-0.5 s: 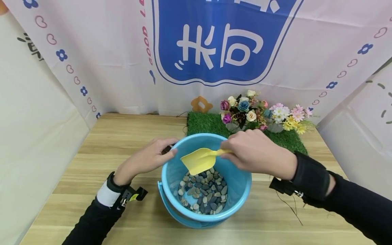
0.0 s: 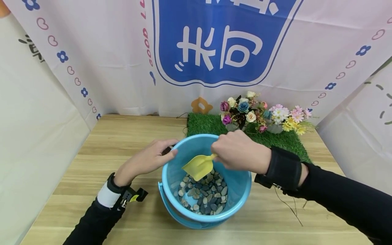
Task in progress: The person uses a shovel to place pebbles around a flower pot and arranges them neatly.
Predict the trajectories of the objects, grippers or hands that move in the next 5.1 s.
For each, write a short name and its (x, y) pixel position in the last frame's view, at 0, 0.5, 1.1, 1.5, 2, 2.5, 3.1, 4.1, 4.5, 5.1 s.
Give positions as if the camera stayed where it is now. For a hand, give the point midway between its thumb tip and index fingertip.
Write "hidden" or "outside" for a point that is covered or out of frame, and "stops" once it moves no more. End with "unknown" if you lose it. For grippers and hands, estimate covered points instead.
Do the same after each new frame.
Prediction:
yellow plastic shovel: (203, 165) (208, 170) (209, 171) (209, 172) (209, 171) (203, 173) (202, 181) stops
right hand: (213, 159) (215, 158) (214, 158) (213, 157) (212, 155) (207, 158) (201, 165) (203, 169) (198, 167) (199, 166)

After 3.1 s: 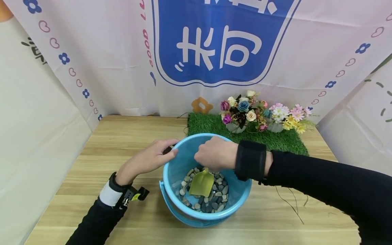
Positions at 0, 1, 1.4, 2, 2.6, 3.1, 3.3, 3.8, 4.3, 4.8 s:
yellow plastic shovel: (203, 180) (203, 182) (201, 183) (204, 182) (203, 188) (203, 188) (203, 187) (203, 190) (204, 187) (207, 185)
right hand: (201, 164) (204, 168) (199, 166) (200, 166) (204, 174) (207, 172) (208, 170) (210, 175) (213, 172) (217, 168)

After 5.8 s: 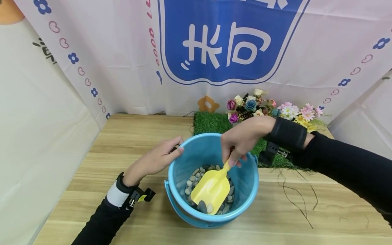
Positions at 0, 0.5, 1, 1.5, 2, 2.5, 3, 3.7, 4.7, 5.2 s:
yellow plastic shovel: (215, 184) (217, 181) (224, 174) (236, 166) (250, 154) (270, 146) (293, 149) (298, 157) (311, 153) (310, 152)
dark gray and white pebble pair: (206, 207) (205, 202) (209, 191) (218, 179) (231, 163) (249, 150) (271, 146) (279, 150) (293, 144) (292, 142)
right hand: (228, 166) (234, 164) (241, 163) (254, 157) (270, 148) (288, 145) (314, 156) (312, 164) (319, 162) (316, 161)

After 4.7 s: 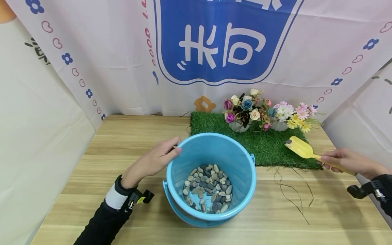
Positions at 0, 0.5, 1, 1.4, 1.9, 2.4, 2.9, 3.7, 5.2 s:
yellow plastic shovel: (306, 151) (305, 150) (307, 150) (306, 149) (307, 151) (307, 150) (309, 153) (290, 147) (214, 151)
right hand: (314, 159) (311, 159) (311, 159) (307, 158) (307, 158) (307, 157) (312, 162) (304, 157) (227, 152)

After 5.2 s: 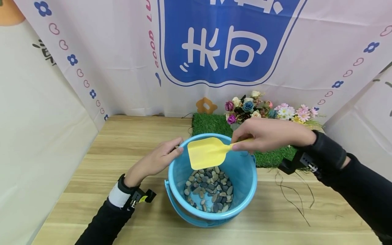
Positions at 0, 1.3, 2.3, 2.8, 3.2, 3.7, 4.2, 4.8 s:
yellow plastic shovel: (216, 151) (205, 164) (204, 173) (206, 179) (205, 186) (204, 187) stops
right hand: (229, 151) (210, 158) (205, 165) (209, 172) (212, 179) stops

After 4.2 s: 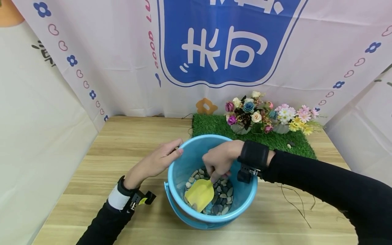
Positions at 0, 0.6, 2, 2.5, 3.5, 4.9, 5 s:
yellow plastic shovel: (203, 191) (203, 190) (205, 189) (206, 187) (210, 184) (243, 158) (247, 155)
tan pebble pair: (191, 203) (192, 205) (194, 205) (194, 204) (193, 200) (221, 165) (225, 160)
right hand: (211, 181) (211, 180) (217, 177) (220, 174) (227, 169) (262, 155) (267, 153)

